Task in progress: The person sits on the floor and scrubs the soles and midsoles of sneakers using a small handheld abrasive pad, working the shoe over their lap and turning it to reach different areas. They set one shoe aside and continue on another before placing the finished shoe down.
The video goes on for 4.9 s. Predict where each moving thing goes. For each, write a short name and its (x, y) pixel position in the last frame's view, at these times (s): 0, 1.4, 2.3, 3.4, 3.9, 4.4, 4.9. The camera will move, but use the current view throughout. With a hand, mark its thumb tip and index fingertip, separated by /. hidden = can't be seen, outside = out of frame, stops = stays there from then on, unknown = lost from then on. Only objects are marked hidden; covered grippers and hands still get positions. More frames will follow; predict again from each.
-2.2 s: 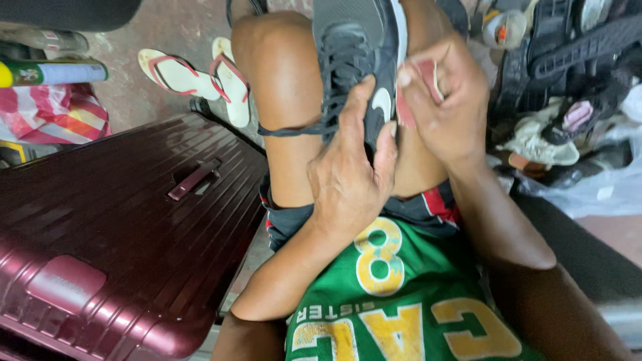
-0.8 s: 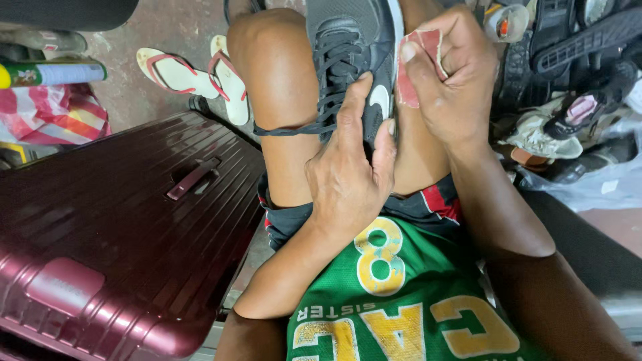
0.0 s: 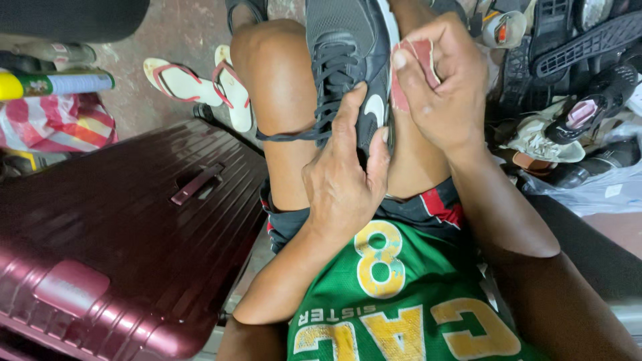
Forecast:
black and gray Nike sneaker: (353, 76) (354, 77) (348, 84) (363, 113) (371, 120) (394, 171) (385, 203)
folded red sandpaper: (415, 70) (428, 36) (415, 115) (416, 63) (411, 27) (424, 67) (388, 103)
left hand: (381, 131)/(352, 89) (383, 133)/(356, 88) (361, 143)/(335, 102) (371, 176)/(352, 135) (373, 187)/(365, 155) (363, 206)/(356, 169) (382, 174)/(371, 165)
right hand: (399, 52)/(410, 55) (421, 20)/(429, 23) (400, 101)/(405, 98) (395, 49)/(402, 53) outside/(396, 7) (423, 44)/(418, 49) (379, 83)/(381, 83)

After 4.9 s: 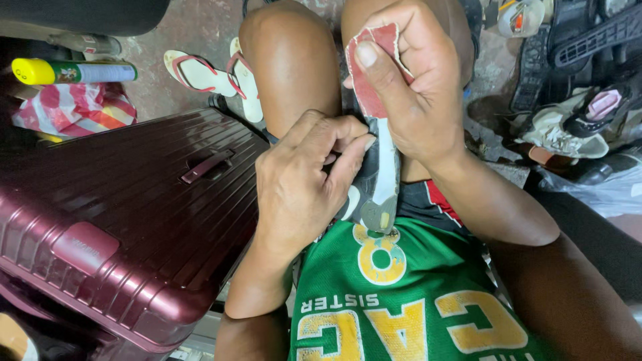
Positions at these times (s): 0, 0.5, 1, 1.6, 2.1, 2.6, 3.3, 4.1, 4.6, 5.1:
black and gray Nike sneaker: (371, 168) (373, 169) (366, 167) (416, 177) (406, 133) (416, 116) (415, 133) (399, 135) (427, 131) (439, 137)
folded red sandpaper: (375, 68) (357, 64) (372, 67) (514, 99) (522, 82) (513, 81) (512, 90) (512, 89) (511, 88) (499, 80)
left hand: (369, 139)/(357, 129) (364, 133)/(351, 129) (293, 123)/(292, 135) (364, 178)/(342, 191) (355, 138)/(341, 133) (459, 132)/(447, 105) (318, 115)/(332, 123) (189, 103)/(188, 101) (442, 151)/(446, 85) (458, 124)/(442, 111)
right hand: (364, 46)/(369, 49) (352, 41)/(351, 46) (374, 45)/(373, 47) (547, 75)/(524, 75) (562, 51)/(533, 58) (550, 60)/(516, 61) (546, 69)/(513, 72) (545, 68)/(514, 71) (540, 67)/(511, 70) (523, 50)/(502, 60)

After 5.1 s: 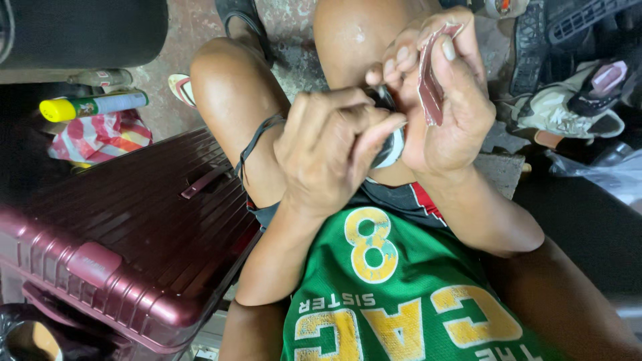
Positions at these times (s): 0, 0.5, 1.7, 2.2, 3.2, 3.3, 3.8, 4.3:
black and gray Nike sneaker: (381, 135) (371, 125) (378, 138) (372, 136) (364, 130) (372, 129) (365, 128) (357, 139)
folded red sandpaper: (431, 74) (430, 78) (423, 71) (427, 68) (419, 72) (418, 70) (422, 72) (431, 75)
left hand: (398, 122)/(376, 112) (399, 148)/(390, 118) (403, 138)/(398, 119) (382, 134)/(372, 115) (341, 137)/(325, 130) (354, 137)/(336, 121) (357, 189)/(353, 175) (269, 140)/(260, 135)
right hand: (448, 42)/(432, 54) (444, 51)/(429, 62) (432, 45)/(418, 60) (439, 41)/(424, 56) (432, 44)/(414, 60) (431, 43)/(413, 56) (434, 44)/(416, 57) (445, 48)/(429, 59)

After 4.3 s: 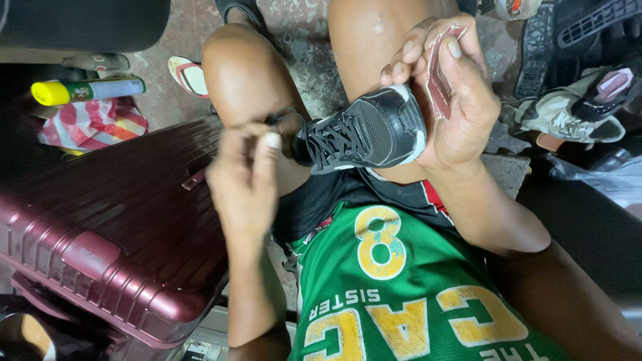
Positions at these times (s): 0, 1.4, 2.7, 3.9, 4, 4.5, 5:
black and gray Nike sneaker: (361, 134) (313, 93) (317, 84) (316, 94) (315, 93) (315, 94) (309, 92)
folded red sandpaper: (439, 72) (435, 135) (438, 143) (399, 96) (403, 88) (388, 107) (376, 101)
left hand: (272, 133)/(263, 128) (344, 121)/(317, 113) (352, 107)/(328, 99) (345, 122)/(319, 118) (343, 124)/(318, 120) (348, 123)/(324, 120) (347, 123)/(324, 120)
right hand: (455, 46)/(438, 57) (417, 129)/(420, 126) (415, 132)/(421, 128) (379, 94)/(380, 92) (382, 90)/(386, 88) (361, 102)/(366, 96) (360, 101)/(367, 97)

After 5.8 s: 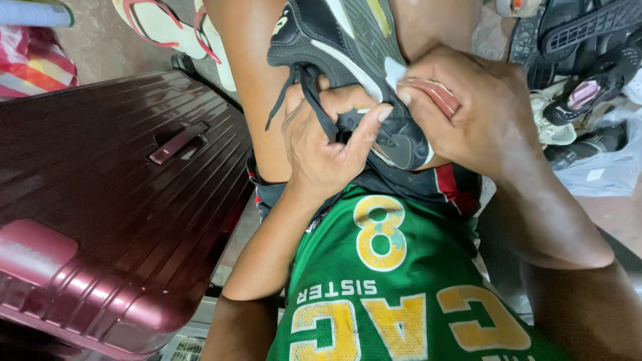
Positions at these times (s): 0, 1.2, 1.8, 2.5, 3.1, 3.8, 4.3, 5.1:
black and gray Nike sneaker: (353, 66) (356, 72) (333, 72) (336, 83) (368, 70) (397, 119) (414, 106) (402, 91)
folded red sandpaper: (431, 95) (446, 62) (477, 125) (456, 81) (432, 62) (590, 103) (559, 95) (516, 85)
left hand: (387, 110)/(366, 104) (380, 109)/(361, 107) (353, 105)/(328, 104) (328, 126)/(281, 88) (349, 88)/(311, 27) (434, 49)/outside (542, 58)/(549, 48) (505, 27)/(512, 11)
right hand: (399, 85)/(409, 79) (414, 52)/(422, 48) (461, 108)/(452, 95) (443, 98)/(428, 36) (389, 99)/(387, 2) (556, 107)/(598, 82) (513, 98)/(545, 85) (469, 83)/(495, 74)

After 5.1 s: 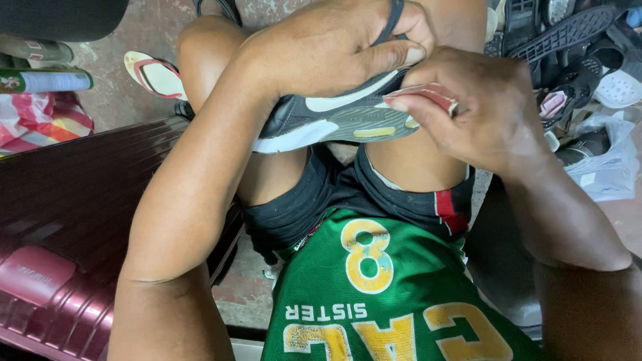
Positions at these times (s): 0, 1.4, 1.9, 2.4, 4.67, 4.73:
folded red sandpaper: (423, 97) (428, 98) (411, 100) (430, 103) (413, 106) (405, 109)
left hand: (409, 54)/(415, 42) (410, 55)/(412, 54) (409, 54)/(410, 48) (405, 55)/(406, 45) (401, 51)/(401, 43) (402, 50)/(399, 44)
right hand: (387, 99)/(404, 90) (401, 101)/(414, 94) (387, 103)/(404, 92) (395, 104)/(410, 92) (379, 112)/(394, 102) (379, 114)/(394, 103)

